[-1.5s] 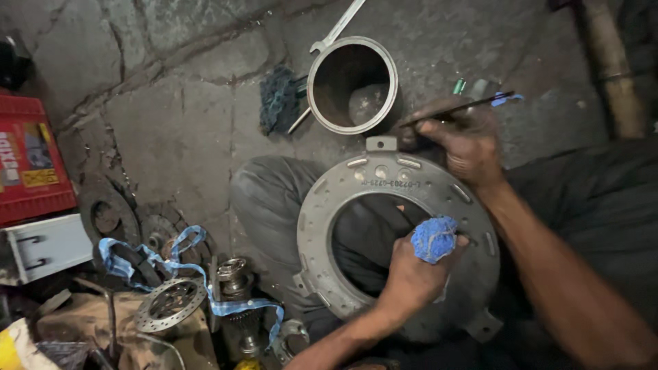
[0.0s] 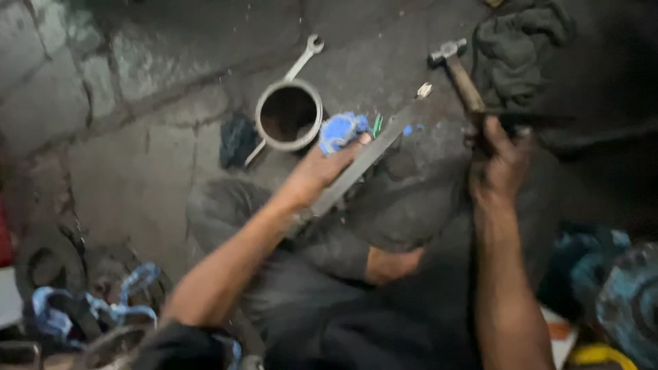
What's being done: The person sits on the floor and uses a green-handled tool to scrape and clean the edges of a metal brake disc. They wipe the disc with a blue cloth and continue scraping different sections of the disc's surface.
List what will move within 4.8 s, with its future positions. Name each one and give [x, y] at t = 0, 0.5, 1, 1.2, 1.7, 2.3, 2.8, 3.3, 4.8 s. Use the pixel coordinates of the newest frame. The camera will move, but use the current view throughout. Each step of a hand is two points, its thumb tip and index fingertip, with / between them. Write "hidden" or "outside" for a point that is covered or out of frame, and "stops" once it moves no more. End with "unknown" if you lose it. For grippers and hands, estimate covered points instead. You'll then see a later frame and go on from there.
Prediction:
metal brake disc ring with tabs: [360, 166] [362, 145] [360, 129] [361, 128] [360, 127] [368, 120] stops
blue cloth: [341, 133] [347, 110] [351, 99] [350, 100] [351, 98] [356, 93] stops
flat dark steel blade: [524, 119] [475, 97] [456, 54] [455, 50] [442, 56] [451, 37] [445, 47] stops
left hand: [360, 144]/[363, 150] [354, 106]/[367, 137] [366, 85]/[377, 108] [363, 91]/[371, 124] [364, 89]/[372, 119] [370, 89]/[373, 129] stops
right hand: [493, 119]/[503, 109] [442, 104]/[456, 98] [430, 72]/[435, 70] [428, 72]/[435, 70] [424, 81]/[432, 78] [431, 63]/[438, 61] [430, 72]/[439, 71] stops

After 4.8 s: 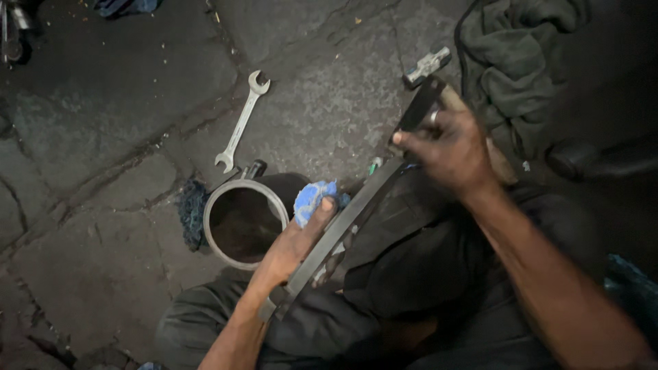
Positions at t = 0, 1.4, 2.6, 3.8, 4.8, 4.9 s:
flat dark steel blade: [418, 109] [428, 106] [426, 112] [418, 111] [424, 108] [431, 92]
right hand: [401, 139]/[416, 136] [405, 137]/[421, 142] [407, 143]/[429, 147] [401, 138]/[417, 138] [407, 136]/[413, 121] [407, 132]/[417, 128]

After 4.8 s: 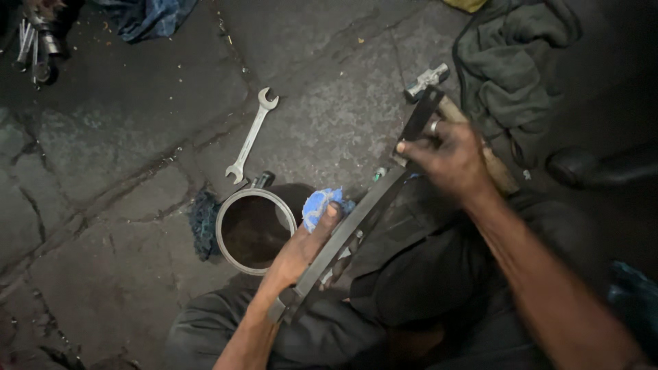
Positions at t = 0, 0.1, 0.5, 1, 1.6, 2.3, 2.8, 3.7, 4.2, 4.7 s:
metal brake disc ring with tabs: [340, 238] [343, 234] [338, 239] [340, 235] [340, 236] [342, 230] [343, 228] [331, 247] [331, 243] [349, 218]
blue cloth: [320, 206] [320, 203] [316, 205] [318, 203] [318, 205] [320, 197] [321, 196] [312, 190] [322, 181] [332, 156]
flat dark steel blade: [419, 118] [426, 103] [412, 117] [419, 112] [416, 117] [425, 107] [428, 101] [428, 178] stops
left hand: [331, 204]/[350, 241] [331, 203]/[351, 236] [328, 201]/[347, 240] [330, 201]/[347, 227] [330, 203]/[351, 226] [331, 200]/[348, 234] [332, 195]/[348, 222] [321, 196]/[346, 211] [332, 194]/[359, 195] [346, 159]/[375, 175]
right hand: [404, 144]/[410, 131] [405, 141]/[415, 138] [402, 146]/[413, 135] [407, 148]/[420, 143] [406, 149]/[416, 137] [412, 141]/[423, 129] [410, 137]/[419, 131] [369, 358]/[365, 336] outside/[298, 363] outside

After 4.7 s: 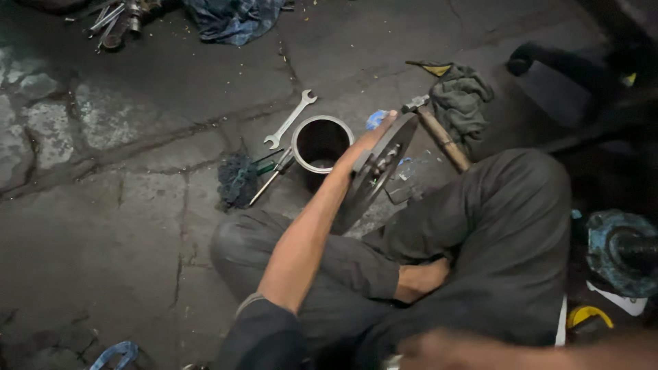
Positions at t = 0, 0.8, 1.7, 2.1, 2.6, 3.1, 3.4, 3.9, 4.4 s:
metal brake disc ring with tabs: [377, 170] [394, 164] [386, 154] [387, 149] stops
green utility knife: hidden [498, 191] [446, 128] [451, 134] [455, 105] [453, 113] [439, 117] stops
right hand: [413, 368]/[416, 364] [508, 176]/[485, 181] [457, 142]/[445, 128] [462, 137]/[449, 136] [462, 116]/[458, 91] [456, 125]/[454, 101] [461, 138]/[442, 110] [463, 140]/[443, 109] [459, 136]/[445, 110]

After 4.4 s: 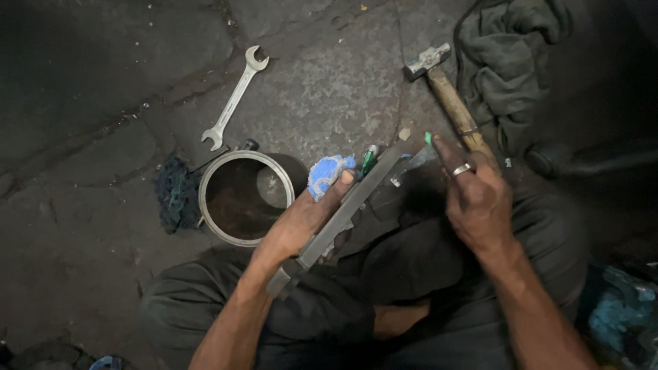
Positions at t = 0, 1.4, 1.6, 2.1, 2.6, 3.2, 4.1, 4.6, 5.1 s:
green utility knife: [430, 142] [427, 142] [426, 143] [428, 141] [427, 140] [428, 145] [423, 153] [418, 151] [418, 146]
left hand: [348, 174]/[349, 200] [348, 174]/[349, 207] [348, 176]/[350, 204] [346, 175]/[348, 217] [346, 174]/[347, 217] [348, 176]/[348, 215] [347, 175]/[349, 209] stops
right hand: [453, 174]/[431, 142] [452, 174]/[431, 141] [451, 173]/[431, 141] [451, 176]/[432, 141] [450, 172]/[430, 139] [452, 174]/[435, 140] [446, 175]/[433, 142] [444, 171]/[432, 145] [440, 171]/[427, 136]

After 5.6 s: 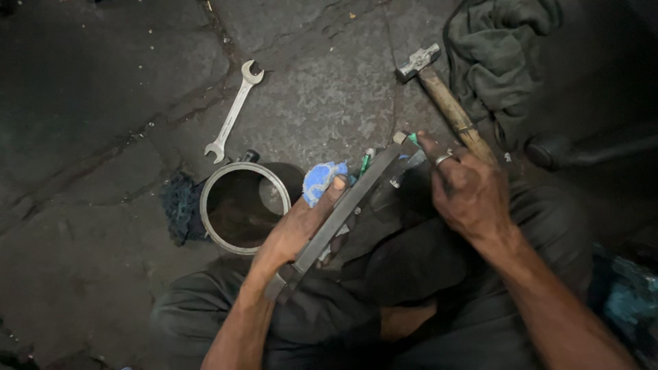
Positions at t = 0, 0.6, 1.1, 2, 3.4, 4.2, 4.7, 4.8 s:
left hand: [336, 179]/[342, 218] [338, 180]/[345, 216] [340, 178]/[349, 201] [341, 180]/[348, 215] stops
right hand: [437, 167]/[418, 136] [445, 173]/[413, 141] [442, 169]/[416, 139] [449, 169]/[416, 144] [450, 173]/[420, 141] [447, 167]/[424, 138] [442, 172]/[422, 139] [445, 173]/[420, 141]

